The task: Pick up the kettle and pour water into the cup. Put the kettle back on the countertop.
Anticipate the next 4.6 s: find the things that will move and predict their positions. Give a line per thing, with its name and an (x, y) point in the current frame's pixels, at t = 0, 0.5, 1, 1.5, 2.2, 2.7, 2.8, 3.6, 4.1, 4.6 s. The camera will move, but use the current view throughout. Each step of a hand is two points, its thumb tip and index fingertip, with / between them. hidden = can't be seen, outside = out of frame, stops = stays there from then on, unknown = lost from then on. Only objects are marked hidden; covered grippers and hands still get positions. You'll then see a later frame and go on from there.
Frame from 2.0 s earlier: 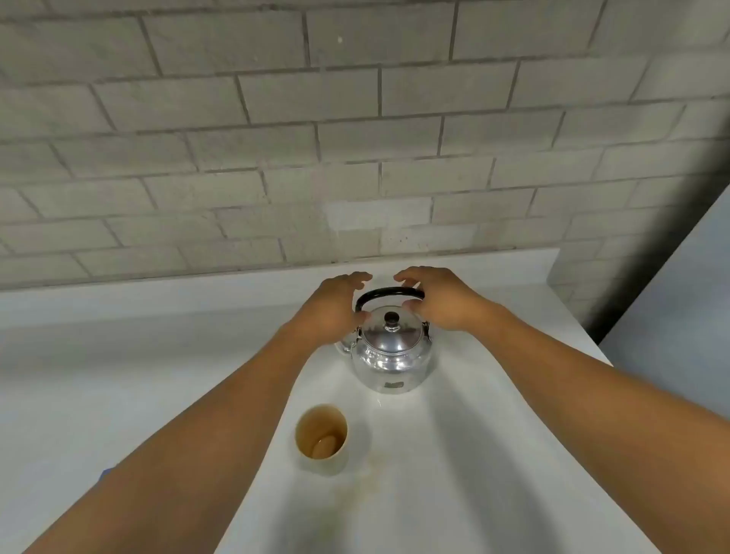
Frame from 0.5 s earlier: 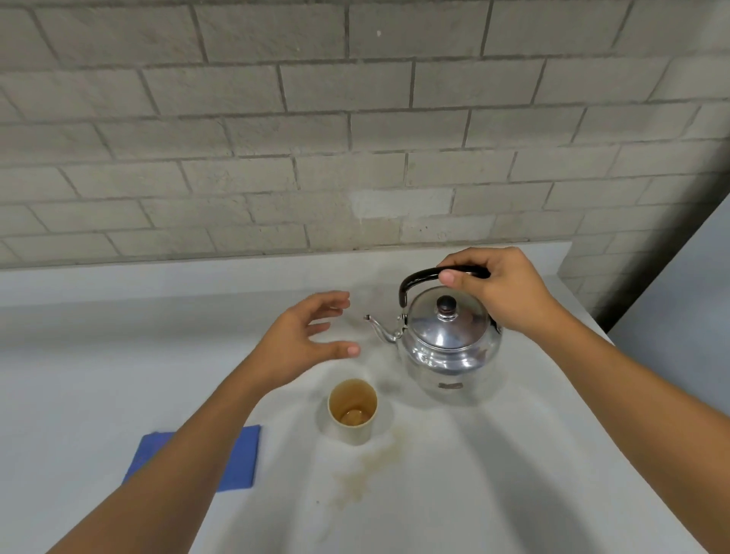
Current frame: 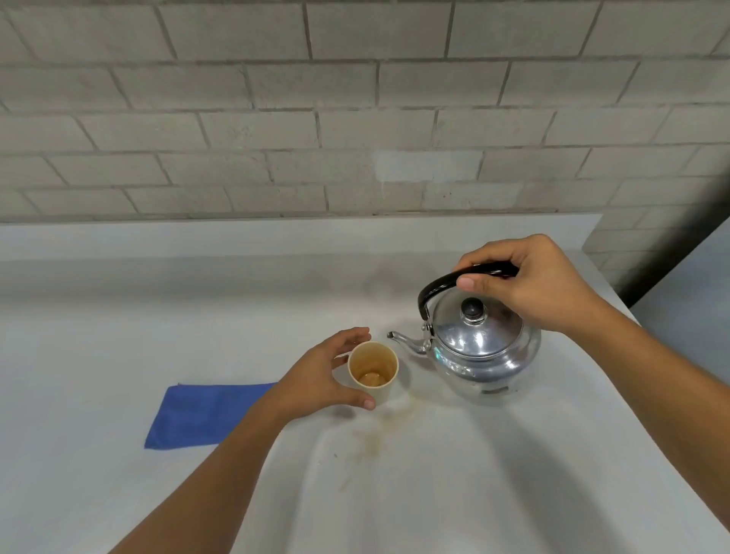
silver kettle with black handle: (481, 339) (485, 348) (495, 348) (500, 346) (505, 340) (505, 339) (505, 340) (499, 361) (492, 314) (463, 303)
left hand: (375, 407)/(369, 332) (376, 401)/(364, 346) (377, 398)/(363, 348) (378, 397)/(364, 348) (379, 397)/(365, 347) (378, 398)/(365, 348) (378, 398)/(364, 349) (374, 406)/(364, 343) (411, 293)/(412, 264) (424, 277)/(430, 257)
right hand: (460, 281)/(457, 274) (440, 302)/(437, 294) (439, 305)/(434, 300) (431, 304)/(431, 302) (427, 302)/(427, 299) (422, 299)/(423, 297) (422, 299)/(424, 298) (488, 303)/(487, 294) (486, 264)/(486, 258) (459, 256)/(461, 250)

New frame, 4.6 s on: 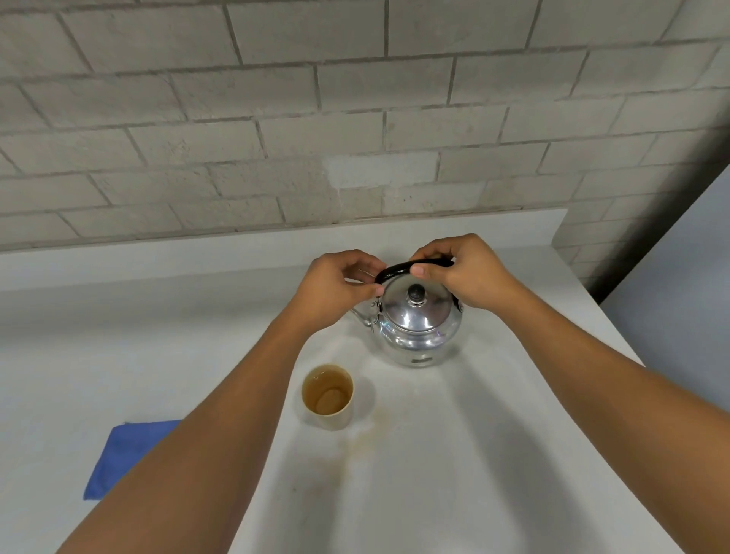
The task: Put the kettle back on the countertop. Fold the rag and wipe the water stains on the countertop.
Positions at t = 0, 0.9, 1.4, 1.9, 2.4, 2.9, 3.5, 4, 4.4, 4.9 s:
silver kettle with black handle: (417, 319) (410, 320) (404, 326) stops
blue rag: (125, 451) (125, 451) (125, 451) (125, 451) (110, 476) (74, 512) outside outside (430, 523) (357, 473)
left hand: (378, 292)/(382, 270) (375, 287)/(379, 270) (268, 330)/(277, 302) (148, 444)/(171, 401) (125, 447)/(150, 425) (116, 463)/(114, 469) outside/(310, 539) (278, 522)/(285, 494) outside/(245, 473) outside/(245, 471)
right hand: (411, 268)/(411, 263) (409, 270)/(407, 266) (285, 298)/(286, 277) (193, 420)/(201, 381) (207, 438)/(217, 420) (189, 461)/(199, 461) (411, 505)/(397, 491) (406, 505)/(420, 473) (419, 518)/(462, 464) (373, 469)/(372, 426)

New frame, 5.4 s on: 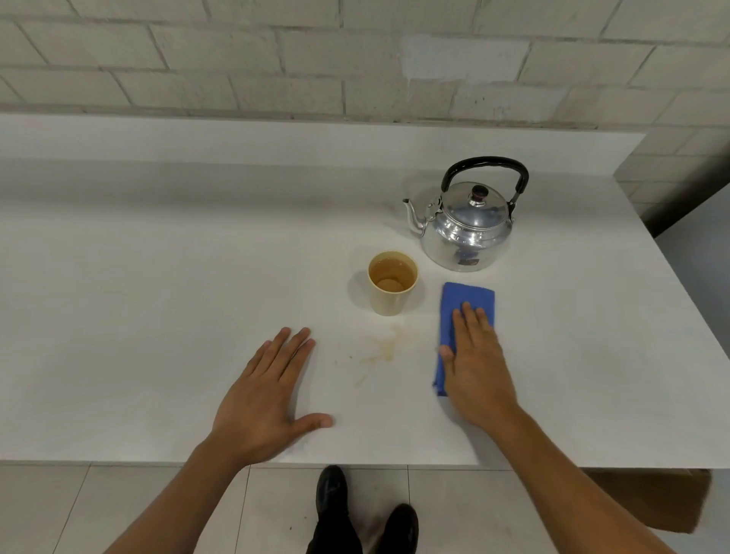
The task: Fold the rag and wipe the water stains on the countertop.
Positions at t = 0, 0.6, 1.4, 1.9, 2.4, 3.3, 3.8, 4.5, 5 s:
blue rag: (464, 334) (451, 365) (366, 370) (401, 391) (359, 406) (423, 380) (428, 378) (403, 405) (273, 345)
left hand: (332, 412)/(308, 336) (303, 410)/(290, 337) (305, 411)/(287, 335) (305, 419)/(286, 337) (305, 421)/(285, 336) (313, 394)/(296, 335) (431, 388)/(404, 378) (377, 437)/(367, 441) (227, 326)/(212, 309)
right hand: (448, 346)/(461, 313) (435, 383)/(443, 341) (355, 389)/(355, 345) (396, 413)/(390, 367) (366, 432)/(351, 391) (424, 356)/(423, 342) (439, 332)/(438, 302) (429, 374)/(434, 356) (314, 339)/(322, 339)

